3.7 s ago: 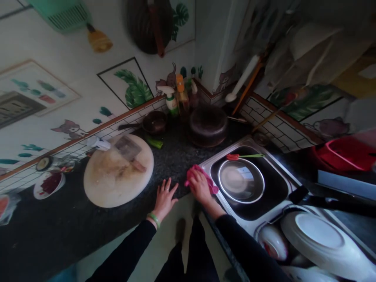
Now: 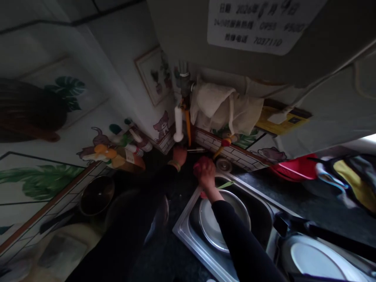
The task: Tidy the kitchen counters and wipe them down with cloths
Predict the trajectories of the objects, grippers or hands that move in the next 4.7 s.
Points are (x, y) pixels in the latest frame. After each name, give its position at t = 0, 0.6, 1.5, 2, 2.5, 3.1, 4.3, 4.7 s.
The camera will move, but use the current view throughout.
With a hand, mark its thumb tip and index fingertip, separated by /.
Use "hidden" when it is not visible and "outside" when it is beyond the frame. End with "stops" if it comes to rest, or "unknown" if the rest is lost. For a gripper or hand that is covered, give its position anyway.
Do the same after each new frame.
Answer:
pink cloth: (201, 166) (199, 158) (181, 171) (183, 150) (180, 149) (197, 154) (210, 167) (190, 179)
white and dark toothbrushes: (196, 150) (182, 155) (164, 170) (159, 167) (156, 167) (170, 168) (182, 172) (182, 174)
left hand: (184, 152)/(186, 151) (171, 166)/(173, 165) (155, 184)/(159, 181) (152, 178)/(156, 177) (149, 179)/(153, 178) (163, 180)/(167, 179) (183, 187)/(183, 187) (183, 188)/(186, 182)
right hand: (199, 169)/(202, 159) (199, 160)/(198, 151) (182, 171)/(178, 166) (177, 147)/(177, 144) (174, 152)/(174, 148) (194, 162)/(193, 154) (209, 171)/(208, 159) (182, 187)/(180, 180)

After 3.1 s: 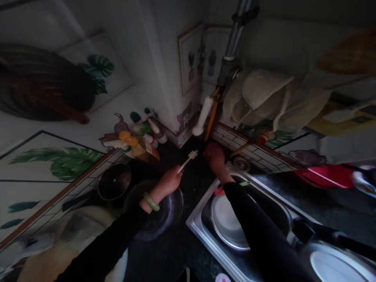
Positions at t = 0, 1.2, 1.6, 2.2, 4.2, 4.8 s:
pink cloth: (211, 150) (227, 164) (205, 174) (202, 179) stops
white and dark toothbrushes: (186, 162) (203, 169) (201, 171) (275, 198) (297, 174) (297, 173)
left hand: (180, 173)/(183, 173) (202, 183)/(202, 182) (200, 183)/(203, 178) (237, 211)/(241, 197) (226, 205)/(229, 197) (224, 205)/(227, 199)
right hand: (209, 158)/(208, 149) (226, 168)/(227, 156) (197, 182)/(195, 175) (267, 192)/(261, 190) (292, 166)/(298, 169) (295, 165)/(301, 164)

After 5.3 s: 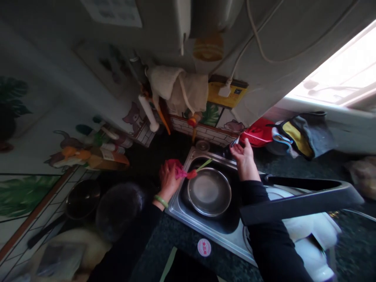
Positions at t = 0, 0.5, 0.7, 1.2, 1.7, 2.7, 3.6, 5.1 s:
pink cloth: (175, 168) (191, 164) (233, 155) (221, 152) (199, 148) (187, 172) (202, 146) (182, 157)
round metal sink strainer: (202, 146) (202, 146) (202, 146) (200, 146) (179, 164) (177, 167) (175, 172) (205, 146)
left hand: (180, 176)/(176, 164) (189, 172)/(188, 158) (197, 163)/(201, 155) (198, 151)/(203, 150) (176, 170)/(178, 170) (172, 169)/(173, 164) (168, 174)/(168, 170) (203, 146)/(204, 144)
right hand: (242, 142)/(239, 142) (185, 167)/(191, 160) (224, 156)/(233, 151) (219, 155)/(221, 150) (200, 149)/(201, 146) (192, 178)/(186, 175) (201, 146)/(199, 146) (185, 160)/(183, 158)

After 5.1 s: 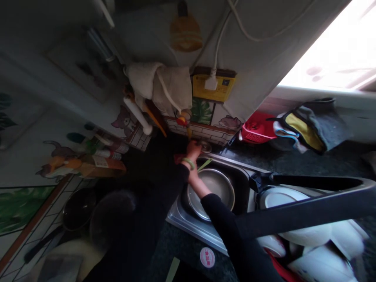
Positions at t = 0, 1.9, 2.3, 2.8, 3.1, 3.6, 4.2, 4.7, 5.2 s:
pink cloth: (179, 160) (191, 175) (214, 167) (200, 173) (196, 164) (195, 169) (195, 169) (195, 169) (208, 169)
red brush with green handle: (203, 166) hidden (236, 175) (243, 161) (265, 145) (267, 146) (243, 131) (240, 132) (235, 140)
left hand: (201, 146)/(202, 144) (186, 181)/(189, 168) (211, 168)/(216, 167) (194, 172)/(199, 168) (194, 169)/(198, 163) (191, 171)/(196, 165) (191, 172)/(195, 167) (191, 172)/(196, 165) (205, 173)/(208, 163)

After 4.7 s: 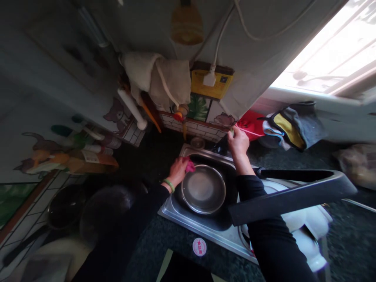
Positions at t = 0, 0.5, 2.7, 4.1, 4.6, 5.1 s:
pink cloth: (189, 165) (201, 164) (174, 193) (164, 213) (169, 208) (182, 215)
red brush with green handle: (232, 130) (228, 137) stops
left hand: (185, 168)/(189, 162) (199, 169)/(201, 159) (166, 191)/(171, 191) (157, 222)/(157, 226) (161, 225)/(159, 227) (162, 223)/(163, 227)
right hand: (229, 131)/(231, 126) (201, 168)/(204, 161) unknown

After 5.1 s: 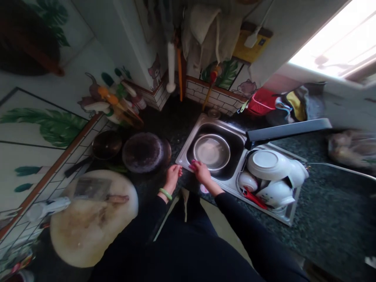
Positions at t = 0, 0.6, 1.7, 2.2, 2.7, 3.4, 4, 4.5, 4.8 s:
pink cloth: (193, 165) (217, 178) (235, 145) (237, 154) (233, 169) (226, 179) (227, 181) (194, 164) (194, 163)
left hand: (181, 164)/(181, 168) (189, 167)/(187, 173) (195, 166)/(193, 173) (196, 168)/(194, 174) (199, 170)/(195, 177) (192, 169)/(190, 175) (193, 165)/(193, 168) (190, 162)/(193, 162) (186, 163)/(190, 164)
right hand: (190, 166)/(189, 164) (218, 182)/(212, 176) (233, 150)/(231, 144) (236, 159)/(236, 153) (232, 173)/(229, 169) (231, 185)/(230, 183) (230, 189)/(227, 182) (197, 173)/(196, 165) (195, 166)/(192, 160)

